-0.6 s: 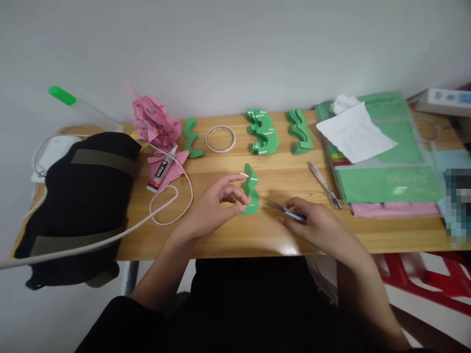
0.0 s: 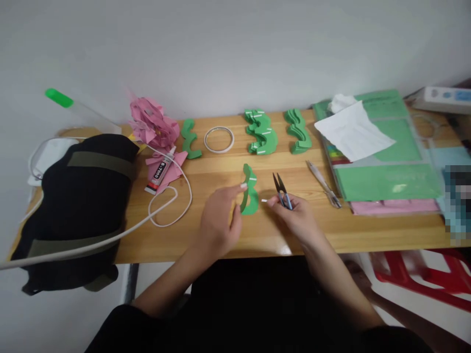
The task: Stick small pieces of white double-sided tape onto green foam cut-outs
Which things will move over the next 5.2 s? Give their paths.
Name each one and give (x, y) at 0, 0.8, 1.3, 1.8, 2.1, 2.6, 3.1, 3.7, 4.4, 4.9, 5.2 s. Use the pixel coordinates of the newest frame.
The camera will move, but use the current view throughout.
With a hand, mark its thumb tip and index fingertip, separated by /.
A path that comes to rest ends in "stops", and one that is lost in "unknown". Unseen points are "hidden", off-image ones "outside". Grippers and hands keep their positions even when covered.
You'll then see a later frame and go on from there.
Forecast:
blue-handled thread snips: (283, 193) (268, 192) (267, 192) (266, 194) (269, 193) (286, 192) (290, 194) (292, 176) (260, 158) (258, 161) (258, 162)
small white tape piece: (264, 200) (253, 202) (253, 202) (254, 202) (254, 202) (254, 202) (254, 202) (254, 202) hidden hidden hidden
small white tape piece: (243, 185) hidden hidden hidden hidden hidden (261, 208) (266, 186) (247, 163) stops
left hand: (237, 210)/(249, 192) (267, 246)/(261, 222) (275, 245)/(262, 218) (276, 246)/(264, 214) (275, 245)/(265, 214) (266, 244)/(268, 225) (250, 233)/(266, 206) (242, 203)/(251, 183) (249, 212)/(249, 182) stops
right hand: (267, 201)/(271, 207) (257, 200)/(261, 206) (257, 199)/(266, 208) (258, 201)/(266, 213) (260, 199)/(266, 210) (271, 199)/(286, 208) (273, 203)/(271, 206) (270, 185)/(273, 192) (253, 167)/(255, 173) stops

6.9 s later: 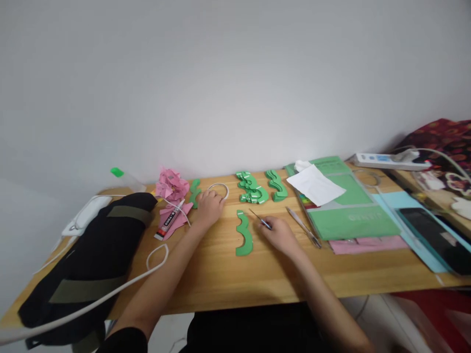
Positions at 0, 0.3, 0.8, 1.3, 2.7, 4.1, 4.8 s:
blue-handled thread snips: (263, 222) (272, 204) (256, 197) (252, 193) (249, 222) (243, 250) (255, 279)
white double-sided tape roll: (216, 192) (219, 191) (218, 190) (231, 209) (234, 240) (233, 246) (238, 245)
left hand: (222, 200)/(222, 201) (222, 199)/(223, 199) (223, 199)/(224, 199) (231, 222)/(231, 224) (236, 252)/(236, 238) (231, 251)/(243, 241) (235, 234)/(245, 240)
right hand: (259, 224)/(259, 230) (270, 206)/(269, 202) (253, 199)/(253, 197) (245, 197)/(241, 197) (248, 216)/(261, 241) (241, 247)/(261, 265) (252, 266)/(279, 283)

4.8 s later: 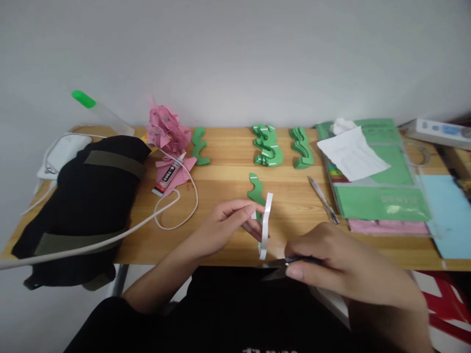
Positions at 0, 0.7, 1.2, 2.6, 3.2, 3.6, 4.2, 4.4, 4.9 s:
blue-handled thread snips: (283, 266) (290, 213) (291, 210) (313, 192) (300, 226) (290, 228) (298, 195) stops
white double-sided tape roll: (266, 227) (271, 229) (272, 227) (229, 136) (225, 142) stops
small white tape piece: (254, 215) (260, 213) (263, 211) hidden (271, 178) (263, 174) (254, 182) stops
small white tape piece: hidden hidden hidden (302, 180) (284, 209) (276, 206) (273, 202) stops
left hand: (259, 209)/(268, 215) (274, 245)/(274, 218) (277, 244)/(277, 216) (246, 145)/(244, 137) (282, 203)/(278, 171) (280, 211)/(271, 168) (270, 204)/(260, 177) stops
right hand: (286, 256)/(310, 271) (295, 211)/(309, 239) (297, 208)/(313, 235) (318, 191)/(328, 215) (302, 232)/(307, 239) (289, 231)/(299, 241) (279, 203)/(280, 207) stops

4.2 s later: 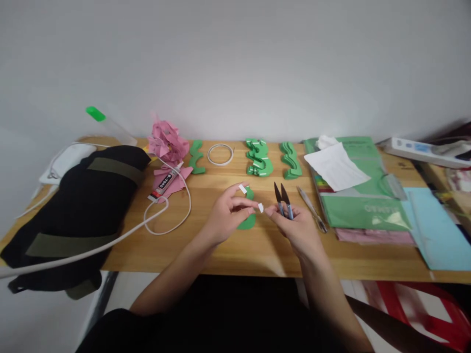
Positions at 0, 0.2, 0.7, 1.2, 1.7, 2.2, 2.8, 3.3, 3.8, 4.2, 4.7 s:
blue-handled thread snips: (283, 202) (282, 202) (281, 201) (281, 203) (285, 202) (287, 203) (286, 203) (285, 204) (284, 203) (275, 207) (268, 211)
small white tape piece: (261, 208) (260, 207) (261, 206) (261, 205) (263, 205) (265, 204) (265, 204) (264, 204) (264, 204) (261, 196) (257, 192)
left hand: (257, 210)/(250, 186) (255, 209)/(248, 185) (257, 208)/(248, 184) (254, 207)/(249, 183) (252, 208)/(248, 181) (265, 207)/(254, 187) (267, 206)/(253, 186) (264, 205)/(251, 185) (264, 204)/(251, 184) (259, 198)/(247, 181) (256, 194)/(246, 184)
right hand: (265, 209)/(267, 214) (264, 209)/(266, 214) (263, 209)/(267, 216) (264, 209)/(265, 214) (265, 210)/(267, 215) (268, 208)/(269, 214) (268, 209)/(271, 215) (267, 209)/(268, 213) (267, 208)/(267, 213) (281, 199)/(262, 206) (271, 204)/(261, 218)

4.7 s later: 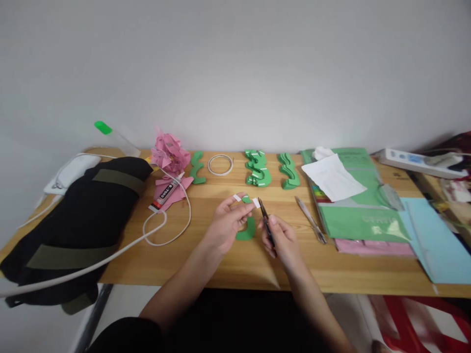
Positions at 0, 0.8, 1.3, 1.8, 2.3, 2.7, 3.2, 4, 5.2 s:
blue-handled thread snips: (266, 222) (265, 221) (265, 220) (265, 220) (273, 226) (274, 226) (275, 232) (276, 234) (294, 241)
small white tape piece: (237, 197) (238, 199) (239, 199) (239, 198) (244, 196) (244, 194) (243, 194) (247, 193) (244, 196)
small white tape piece: (256, 203) (258, 204) (258, 206) (259, 211) (267, 214) (269, 213) (266, 213) (266, 218) (287, 224)
left hand: (255, 205)/(245, 195) (256, 208)/(246, 196) (256, 208)/(248, 196) (260, 212)/(247, 196) (267, 214)/(251, 194) (266, 213)/(250, 191) (265, 212)/(251, 192) (267, 217)/(255, 194) (266, 222)/(252, 188)
right hand: (270, 216)/(260, 228) (269, 214)/(263, 232) (268, 215)/(264, 234) (271, 222)/(267, 241) (281, 229)/(270, 245) (279, 229)/(269, 242) (281, 226)/(269, 242) (279, 229)/(275, 248) (304, 245)/(291, 261)

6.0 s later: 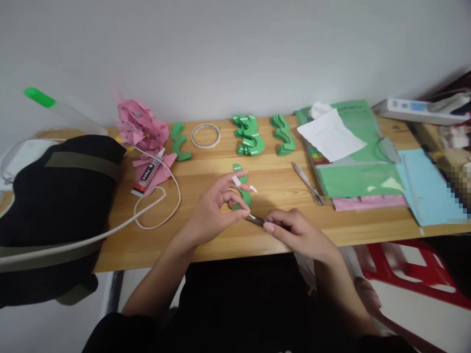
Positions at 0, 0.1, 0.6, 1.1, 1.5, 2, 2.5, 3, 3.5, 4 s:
blue-handled thread snips: (263, 223) (260, 221) (259, 219) (264, 197) (271, 180) (255, 178) (251, 179) (249, 180) (276, 183) (268, 197)
small white tape piece: (236, 180) (238, 182) (221, 186) (217, 185) (212, 179) hidden hidden hidden (222, 179) (225, 203)
small white tape piece: (252, 217) (248, 216) (242, 209) (246, 205) (253, 188) (240, 187) stops
small white tape piece: (253, 188) (251, 189) (236, 181) (235, 184) (219, 168) hidden hidden hidden (241, 179) (250, 207)
left hand: (250, 210)/(247, 175) (245, 211)/(248, 176) (238, 209)/(228, 175) (235, 205)/(224, 180) (228, 202)/(215, 167) (238, 209)/(225, 166) (238, 208)/(225, 167) (237, 208)/(228, 172) (240, 210)/(230, 169) (241, 239)/(233, 193)
right hand: (263, 224)/(274, 237) (260, 222)/(272, 235) (261, 219)/(273, 232) (249, 206)/(253, 210) (256, 185)/(260, 195) (243, 186)/(247, 195) (242, 185)/(244, 194) (244, 187)/(246, 194) (261, 187)/(265, 196) (255, 203)/(264, 215)

